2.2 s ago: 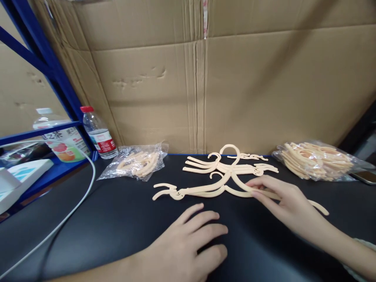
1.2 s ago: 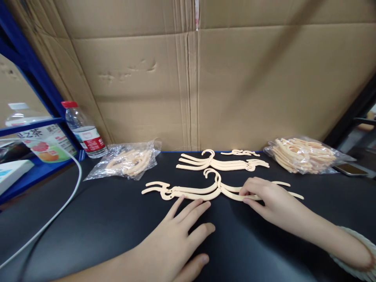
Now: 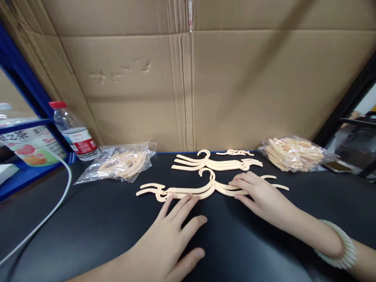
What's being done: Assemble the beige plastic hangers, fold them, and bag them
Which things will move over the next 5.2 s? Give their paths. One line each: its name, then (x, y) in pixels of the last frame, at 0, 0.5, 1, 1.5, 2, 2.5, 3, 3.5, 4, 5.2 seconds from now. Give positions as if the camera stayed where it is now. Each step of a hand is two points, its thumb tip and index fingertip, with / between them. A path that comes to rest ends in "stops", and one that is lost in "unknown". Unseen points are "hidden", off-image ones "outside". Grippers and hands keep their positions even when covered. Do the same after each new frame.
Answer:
small curved beige hanger end piece: (229, 152) (229, 152) (229, 152) (229, 152) (229, 152) (229, 152) (229, 152) (229, 152) (230, 152) (197, 179)
left hand: (196, 246)/(208, 222) (196, 244)/(208, 222) (195, 243)/(208, 222) (197, 247)/(209, 224) (199, 257)/(213, 232) (199, 256)/(213, 231) (198, 254)/(215, 234) (199, 258)/(214, 236) (199, 257)/(215, 237) (196, 210)/(196, 194)
right hand: (238, 192)/(230, 189) (238, 191)/(230, 189) (239, 191)/(230, 189) (238, 191)/(230, 189) (234, 211)/(226, 210) (235, 211)/(226, 211) (244, 175)/(250, 179) (253, 150)/(249, 152) (231, 152)/(231, 148) (211, 175)/(207, 175)

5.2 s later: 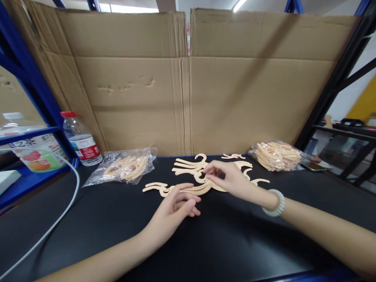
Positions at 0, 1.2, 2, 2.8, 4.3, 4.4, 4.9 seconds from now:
beige plastic folding hanger: (204, 167) (207, 162) (234, 169) (237, 173) (228, 179) (227, 180) (224, 177)
small curved beige hanger end piece: (197, 175) (178, 194) (162, 170) (170, 170) (170, 175) (170, 176) (168, 179)
left hand: (197, 200)/(196, 190) (199, 202)/(194, 205) (177, 176)/(174, 180) (180, 179)/(177, 185) (183, 187)/(175, 188) (184, 188)/(175, 189) (183, 188)/(172, 190)
right hand: (208, 174)/(205, 174) (224, 162)/(223, 164) (244, 179)/(238, 176) (244, 181)/(238, 178) (243, 184)/(235, 181) stops

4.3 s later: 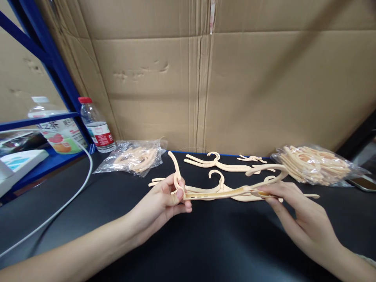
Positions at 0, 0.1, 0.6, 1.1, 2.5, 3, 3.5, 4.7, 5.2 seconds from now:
beige plastic folding hanger: (250, 189) (247, 190) (243, 184) (248, 168) (226, 198) (227, 193) stops
small curved beige hanger end piece: (177, 175) (177, 176) (175, 178) (167, 186) (175, 196) (177, 195) (174, 194) (166, 201) (167, 200)
left hand: (191, 192)/(181, 191) (192, 193)/(182, 191) (191, 192)/(178, 192) (191, 190)/(179, 193) (204, 255)/(223, 240) (209, 261)/(222, 236) stops
right hand: (269, 198)/(259, 193) (269, 200)/(259, 194) (269, 201)/(258, 193) (269, 195)/(260, 187) (253, 206)/(251, 213) (257, 198)/(246, 194) (246, 213)/(240, 183) unknown

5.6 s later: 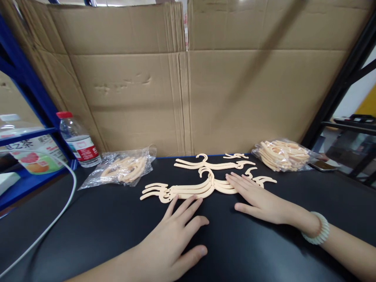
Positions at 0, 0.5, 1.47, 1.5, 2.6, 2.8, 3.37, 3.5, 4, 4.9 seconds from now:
beige plastic folding hanger: (204, 164) (204, 164) (204, 164) (204, 164) (204, 164) (204, 164) (204, 164) (204, 165) (203, 166) (227, 155)
small curved beige hanger end piece: (162, 197) (163, 197) (153, 206) stops
small curved beige hanger end piece: (234, 157) (234, 157) (234, 157) (234, 157) (218, 149) (194, 177) (173, 189) (173, 188) (171, 186) (149, 171)
left hand: (202, 249)/(211, 228) (202, 240)/(210, 218) (200, 235)/(209, 221) (200, 234)/(209, 221) (198, 228)/(207, 214) (194, 208)/(197, 195) (190, 196)/(188, 204) (189, 195)/(187, 203) (190, 196)/(183, 199) (171, 177)/(169, 178)
right hand: (235, 207)/(226, 179) (234, 206)/(225, 179) (242, 153)/(239, 152) (242, 153)/(240, 151) (227, 152)/(224, 153) (207, 179)/(204, 177) (219, 166)/(214, 165) (222, 167)/(219, 168) (219, 167)/(219, 168) (239, 167)/(235, 167)

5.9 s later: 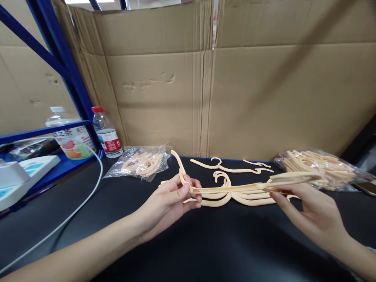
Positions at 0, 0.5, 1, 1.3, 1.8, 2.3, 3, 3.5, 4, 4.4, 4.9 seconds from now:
beige plastic folding hanger: (263, 186) (257, 191) (249, 192) (248, 186) (253, 167) (234, 186) (232, 196) (231, 193) stops
small curved beige hanger end piece: (182, 172) (182, 176) (177, 179) (172, 180) (176, 179) (175, 207) (175, 198) (177, 192) (178, 190) stops
left hand: (194, 185)/(192, 187) (197, 193)/(187, 194) (195, 194)/(185, 193) (194, 191)/(183, 191) (202, 200)/(195, 205) (209, 252)/(226, 236) (215, 253)/(225, 222) (215, 249)/(222, 219) (214, 238)/(222, 216) (212, 231)/(221, 216) (209, 232)/(222, 231)
right hand: (274, 193)/(270, 191) (273, 197)/(271, 196) (268, 201)/(263, 198) (266, 201)/(262, 198) (267, 190)/(263, 186) (255, 201)/(255, 206) (258, 202)/(251, 200) (251, 201)/(240, 185) (250, 198)/(240, 183) (250, 198)/(240, 184) (251, 201)/(243, 200)

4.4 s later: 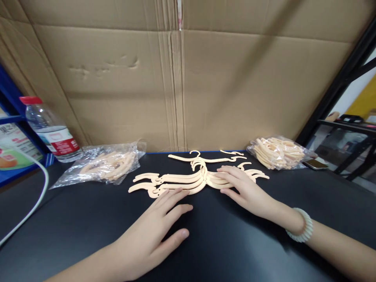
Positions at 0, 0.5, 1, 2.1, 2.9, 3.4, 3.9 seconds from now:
small curved beige hanger end piece: (233, 153) (233, 153) (233, 153) (233, 153) (233, 152) (231, 145) (164, 194)
left hand: (184, 229)/(194, 211) (180, 230)/(194, 227) (180, 232)/(194, 232) (180, 233)/(196, 233) (179, 235)/(194, 236) (180, 238)/(195, 235) (177, 204)/(171, 214)
right hand: (223, 188)/(214, 176) (223, 191)/(216, 191) (223, 193)/(217, 198) (227, 182)/(223, 187) (236, 152)/(237, 149) (239, 144)/(235, 146) (174, 209)/(175, 210)

